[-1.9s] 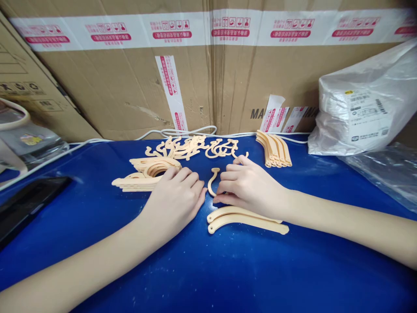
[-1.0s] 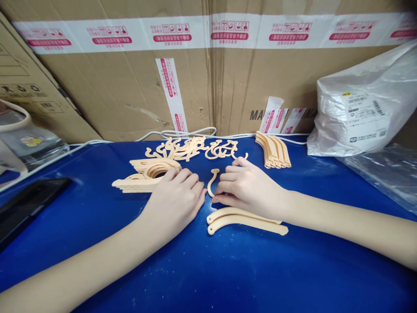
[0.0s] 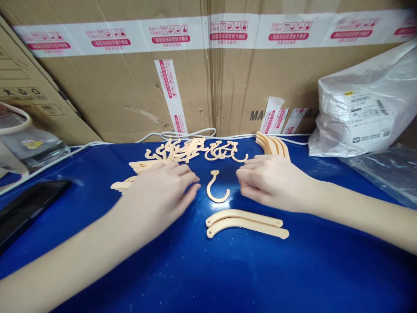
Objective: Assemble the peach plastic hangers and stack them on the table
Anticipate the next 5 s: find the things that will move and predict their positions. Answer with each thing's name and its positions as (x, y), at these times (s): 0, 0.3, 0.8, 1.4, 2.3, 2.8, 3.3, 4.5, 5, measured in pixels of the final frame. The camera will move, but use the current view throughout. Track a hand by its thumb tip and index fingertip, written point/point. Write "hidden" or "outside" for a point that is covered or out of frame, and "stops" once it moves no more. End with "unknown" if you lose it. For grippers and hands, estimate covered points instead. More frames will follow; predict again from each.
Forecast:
peach forked hanger connector: (153, 156) (153, 156) (153, 156) (153, 156) (155, 155) (154, 154) hidden (253, 171) (256, 176)
left hand: (198, 184)/(197, 184) (157, 146)/(153, 144) (156, 149)/(155, 144) (154, 152)/(157, 148) (157, 148)/(158, 149) (154, 151)/(148, 154) unknown
right hand: (241, 183)/(254, 191) (260, 185)/(275, 194) (261, 186)/(273, 197) (261, 187)/(273, 197) (264, 189)/(277, 198) (263, 189)/(276, 198) (265, 189)/(276, 199) (270, 190)/(271, 195) (268, 187)/(268, 193)

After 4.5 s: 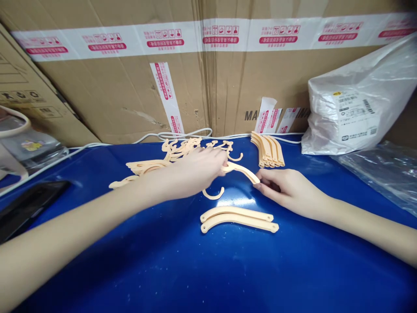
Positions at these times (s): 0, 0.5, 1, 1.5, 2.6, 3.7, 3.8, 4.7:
peach forked hanger connector: (240, 169) (244, 173) (251, 170) (240, 164) (244, 180) (242, 176) (243, 177) (241, 179)
left hand: (223, 168)/(220, 172) (229, 178)/(229, 179) (245, 178)/(243, 178) (249, 167)/(246, 167) (233, 176)/(235, 180) (236, 179)/(234, 180) (236, 178)/(234, 180) (205, 197)/(215, 195)
right hand: (257, 186)/(259, 191) (254, 183)/(256, 189) (258, 173)/(262, 182) (249, 179)/(251, 193) (257, 179)/(254, 173) (259, 178)/(253, 175) (259, 179)/(253, 175) (256, 202)/(243, 200)

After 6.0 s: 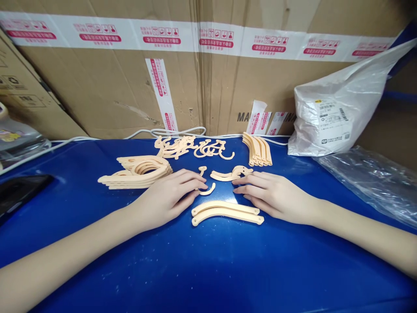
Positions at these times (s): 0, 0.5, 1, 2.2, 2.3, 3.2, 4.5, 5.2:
peach plastic hanger hook: (204, 185) (204, 185) (204, 185) (198, 183) (199, 182) (217, 203) (228, 188) (236, 171)
right hand: (248, 198)/(234, 194) (248, 198)/(235, 194) (248, 198)/(235, 194) (247, 198)/(234, 196) (247, 199)/(233, 195) (246, 198)/(223, 179) (239, 197)/(237, 198) (240, 198)/(236, 196)

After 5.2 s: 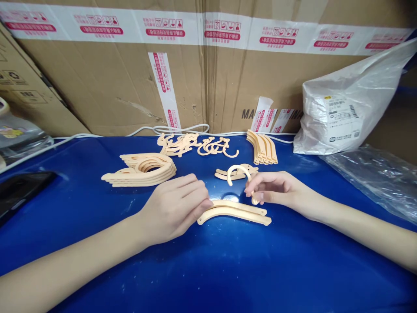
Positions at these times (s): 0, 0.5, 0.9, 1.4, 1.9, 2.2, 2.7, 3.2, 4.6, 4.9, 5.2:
peach plastic hanger hook: (244, 170) (249, 162) (248, 163) (249, 163) (249, 164) (249, 163) (248, 164) (247, 149) (251, 161) stops
peach curved hanger arm: (233, 212) (233, 212) (235, 214) (251, 223) (194, 207) (189, 190) (197, 186) (202, 186) (212, 189) stops
left hand: (209, 200)/(204, 210) (206, 209)/(200, 220) (212, 219)/(203, 219) (216, 206)/(207, 204) (197, 170)/(200, 182) (202, 175)/(202, 180) (206, 180)/(210, 182) (218, 182)/(214, 182) (223, 191)/(215, 199) stops
right hand: (252, 197)/(248, 195) (253, 190)/(248, 186) (251, 191)/(248, 188) (253, 192)/(248, 188) (253, 193)/(248, 190) (252, 195)/(247, 190) (251, 195)/(246, 190) (248, 179)/(243, 172) (242, 173)/(241, 163) (240, 176)/(239, 172) (239, 177)/(242, 177)

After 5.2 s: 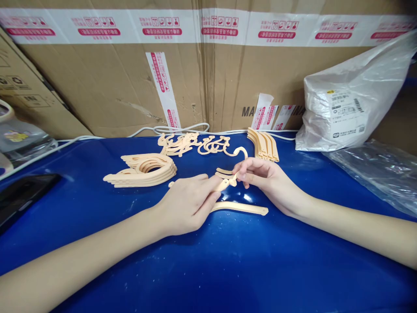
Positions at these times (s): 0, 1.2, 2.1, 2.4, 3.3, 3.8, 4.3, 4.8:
peach plastic hanger hook: (246, 160) (246, 160) (251, 158) (250, 158) (248, 160) (249, 160) (230, 148) (221, 149)
peach curved hanger arm: (212, 190) (207, 187) (210, 191) (210, 191) (210, 191) (210, 191) (209, 180) (208, 183)
peach curved hanger arm: (234, 206) (234, 206) (234, 206) (234, 206) (234, 206) (234, 206) (229, 205) (229, 197)
left hand: (219, 192)/(214, 199) (221, 191)/(223, 188) (220, 195)/(226, 190) (221, 193)/(227, 187) (220, 194)/(230, 180) (221, 194)/(232, 177) (218, 181)/(220, 178) (220, 184)/(221, 180)
right hand: (237, 176)/(240, 176) (234, 177)/(233, 178) (238, 175)/(236, 178) (237, 176)/(234, 179) (235, 178)/(230, 181) (235, 178)/(231, 180) (229, 206)/(221, 197) (228, 200)/(228, 200)

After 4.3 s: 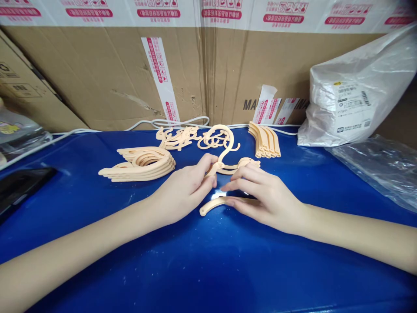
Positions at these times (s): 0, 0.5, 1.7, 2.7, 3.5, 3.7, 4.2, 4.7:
peach plastic hanger hook: (231, 141) (221, 142) (224, 153) (223, 159) (224, 159) (224, 159) (224, 160) (223, 157)
peach curved hanger arm: (208, 174) (207, 177) (188, 199) (184, 205) (186, 208) (186, 206) (187, 205) (186, 202)
peach curved hanger arm: (229, 201) (230, 193) (237, 179) (238, 186) (237, 191) (238, 190) (238, 191) (237, 187)
left hand: (217, 175)/(220, 172) (220, 178)/(222, 174) (223, 170)/(226, 177) (223, 178)/(226, 182) (223, 185)/(227, 184) (223, 184)/(229, 183) (222, 183)/(231, 183) (220, 179)/(228, 179)
right hand: (230, 201)/(221, 192) (228, 195)/(228, 196) (235, 181)/(239, 179) (233, 190)/(246, 188) (231, 196)/(245, 195) (231, 196)/(245, 195) (232, 197)/(244, 191) (233, 194)/(242, 186)

